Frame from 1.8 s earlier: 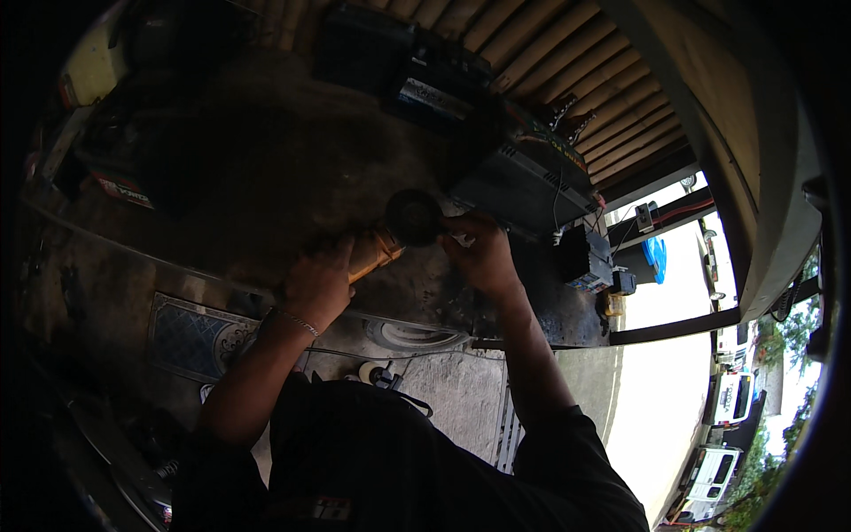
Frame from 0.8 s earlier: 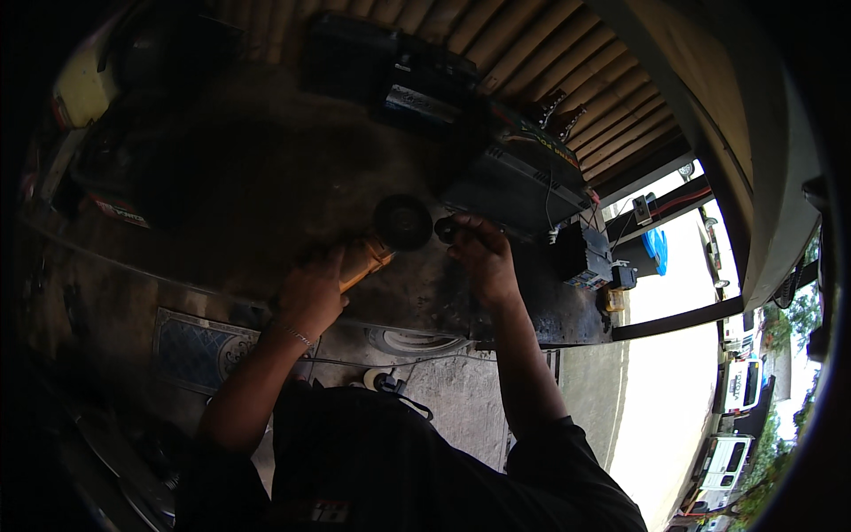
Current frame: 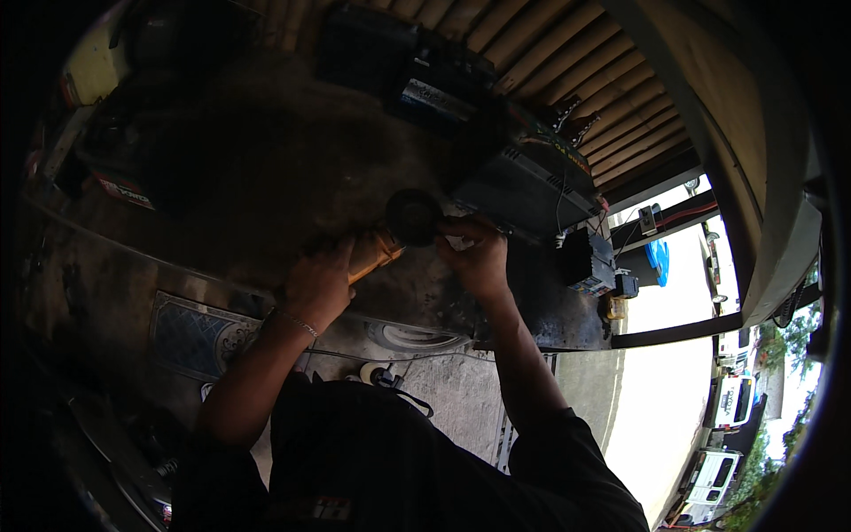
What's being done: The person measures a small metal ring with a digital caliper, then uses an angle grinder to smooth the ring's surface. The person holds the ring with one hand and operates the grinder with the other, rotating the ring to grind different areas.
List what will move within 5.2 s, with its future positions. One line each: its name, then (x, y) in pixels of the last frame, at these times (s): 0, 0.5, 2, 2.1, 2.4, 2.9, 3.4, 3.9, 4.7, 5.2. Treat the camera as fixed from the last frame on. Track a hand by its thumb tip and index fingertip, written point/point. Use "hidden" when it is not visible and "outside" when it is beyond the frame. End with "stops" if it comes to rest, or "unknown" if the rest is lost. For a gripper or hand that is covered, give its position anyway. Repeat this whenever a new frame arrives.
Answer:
right hand: (442, 240)/(444, 224) (446, 244)/(446, 229) (446, 241)/(451, 227) (444, 242)/(450, 228) (440, 242)/(444, 228) (439, 244)/(445, 230) (442, 246)/(448, 232) (444, 243)/(446, 229) (445, 247)/(448, 231) (460, 243)/(458, 229)

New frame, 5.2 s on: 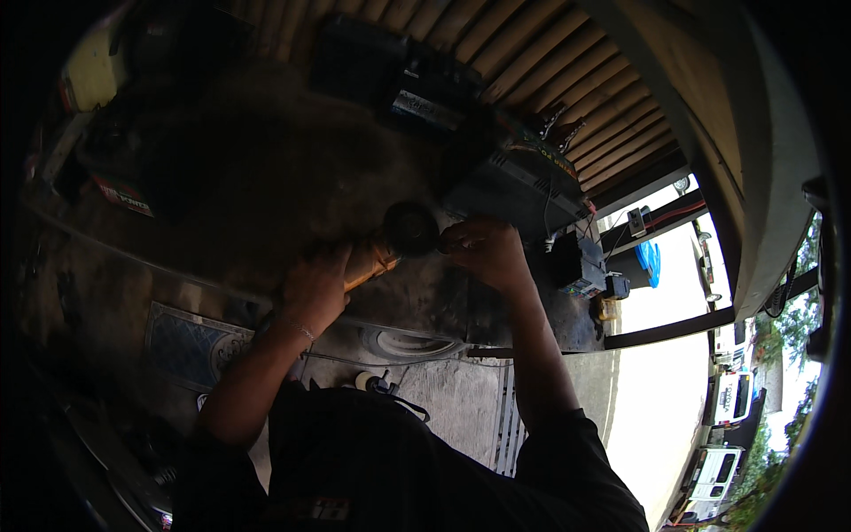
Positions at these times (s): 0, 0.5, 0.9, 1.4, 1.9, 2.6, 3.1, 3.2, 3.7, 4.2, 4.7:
small metal ring: (445, 242) (462, 235) (446, 237) (465, 236) (456, 234) (430, 231) (426, 231) (426, 232) (428, 234) (432, 237) (439, 240)
right hand: (451, 248)/(449, 235) (475, 245)/(473, 229) (463, 238)/(458, 225) (490, 239)/(477, 227) (460, 245)/(460, 231) (430, 240)/(435, 230) (426, 243)/(430, 232) (426, 243)/(431, 231) (429, 243)/(432, 232) (432, 246)/(435, 237) (442, 240)/(442, 233)

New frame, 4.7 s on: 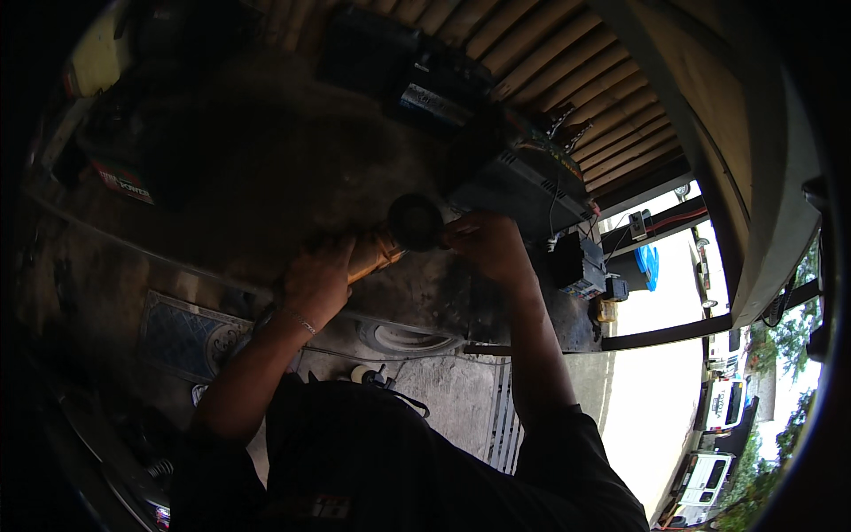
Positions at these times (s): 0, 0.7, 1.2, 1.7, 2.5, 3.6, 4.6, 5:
right hand: (449, 236)/(449, 229) (463, 245)/(459, 225) (443, 236)/(444, 223) (433, 241)/(439, 227) (438, 243)/(441, 231) (470, 236)/(469, 225) (442, 237)/(444, 223) (437, 238)/(439, 227)

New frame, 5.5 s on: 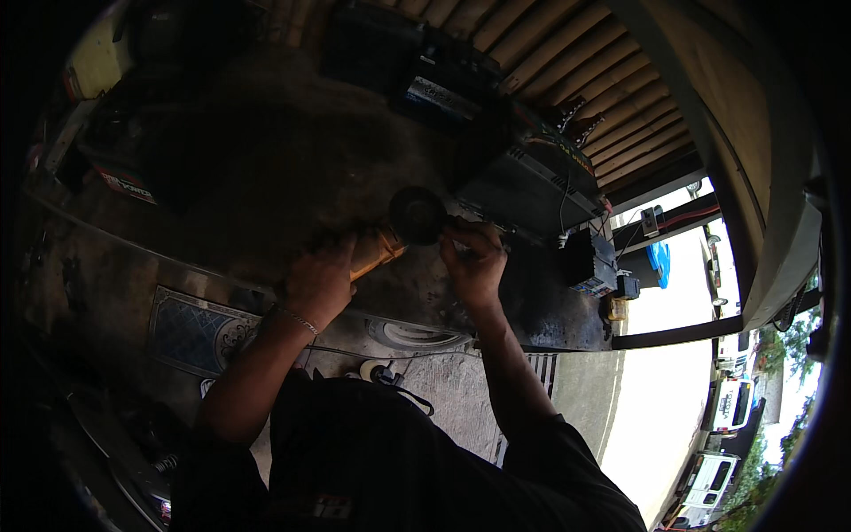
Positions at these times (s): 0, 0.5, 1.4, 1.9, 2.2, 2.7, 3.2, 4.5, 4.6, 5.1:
small metal ring: (445, 230) (450, 231) (466, 226) (462, 227) (458, 228) (452, 224) (443, 224) (447, 230) (447, 231) (468, 232)
right hand: (444, 241)/(448, 228) (448, 244)/(449, 230) (479, 236)/(478, 220) (463, 245)/(469, 218) (460, 244)/(464, 219) (459, 230)/(457, 217) (441, 232)/(444, 220) (446, 242)/(447, 230) (447, 242)/(446, 230) (481, 238)/(478, 223)

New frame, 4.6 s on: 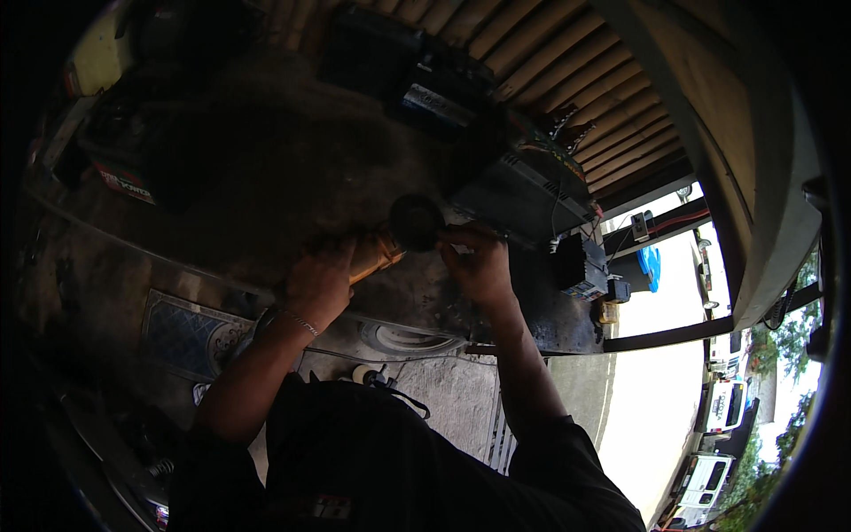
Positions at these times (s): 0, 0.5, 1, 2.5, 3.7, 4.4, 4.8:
small metal ring: (443, 235) (463, 236) (456, 234) (440, 237) (463, 240) (444, 232) (436, 236)
right hand: (443, 246)/(442, 234) (476, 242)/(473, 227) (461, 247)/(465, 228) (440, 249)/(445, 235) (475, 253)/(472, 232) (444, 246)/(450, 225) (436, 248)/(442, 229)

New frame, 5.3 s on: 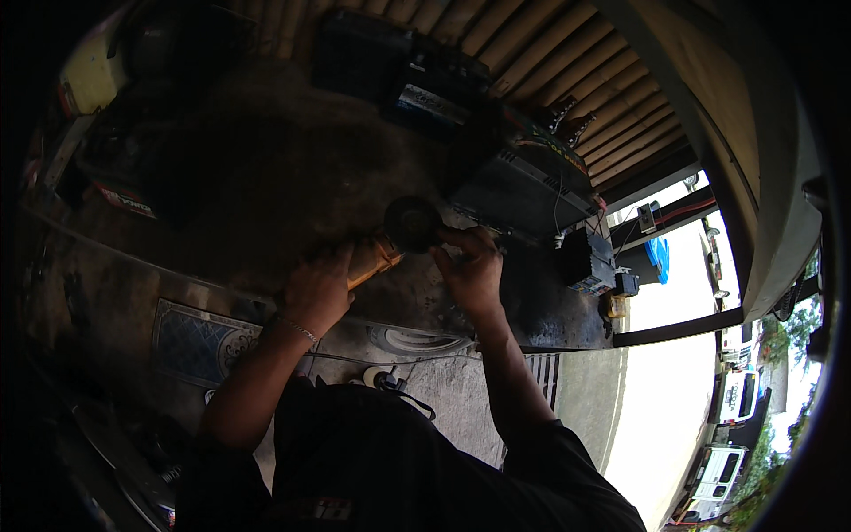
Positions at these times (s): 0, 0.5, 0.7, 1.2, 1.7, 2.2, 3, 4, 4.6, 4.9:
small metal ring: (436, 238) (438, 240) (441, 239) (448, 240) (463, 241) (445, 233) (437, 238) (469, 238) (454, 232) (443, 234)
right hand: (436, 252)/(443, 234) (442, 252)/(444, 235) (445, 251)/(445, 233) (460, 249)/(454, 232) (475, 254)/(473, 233) (446, 248)/(452, 229) (440, 251)/(440, 230) (480, 250)/(479, 229) (454, 245)/(459, 226) (436, 248)/(448, 230)

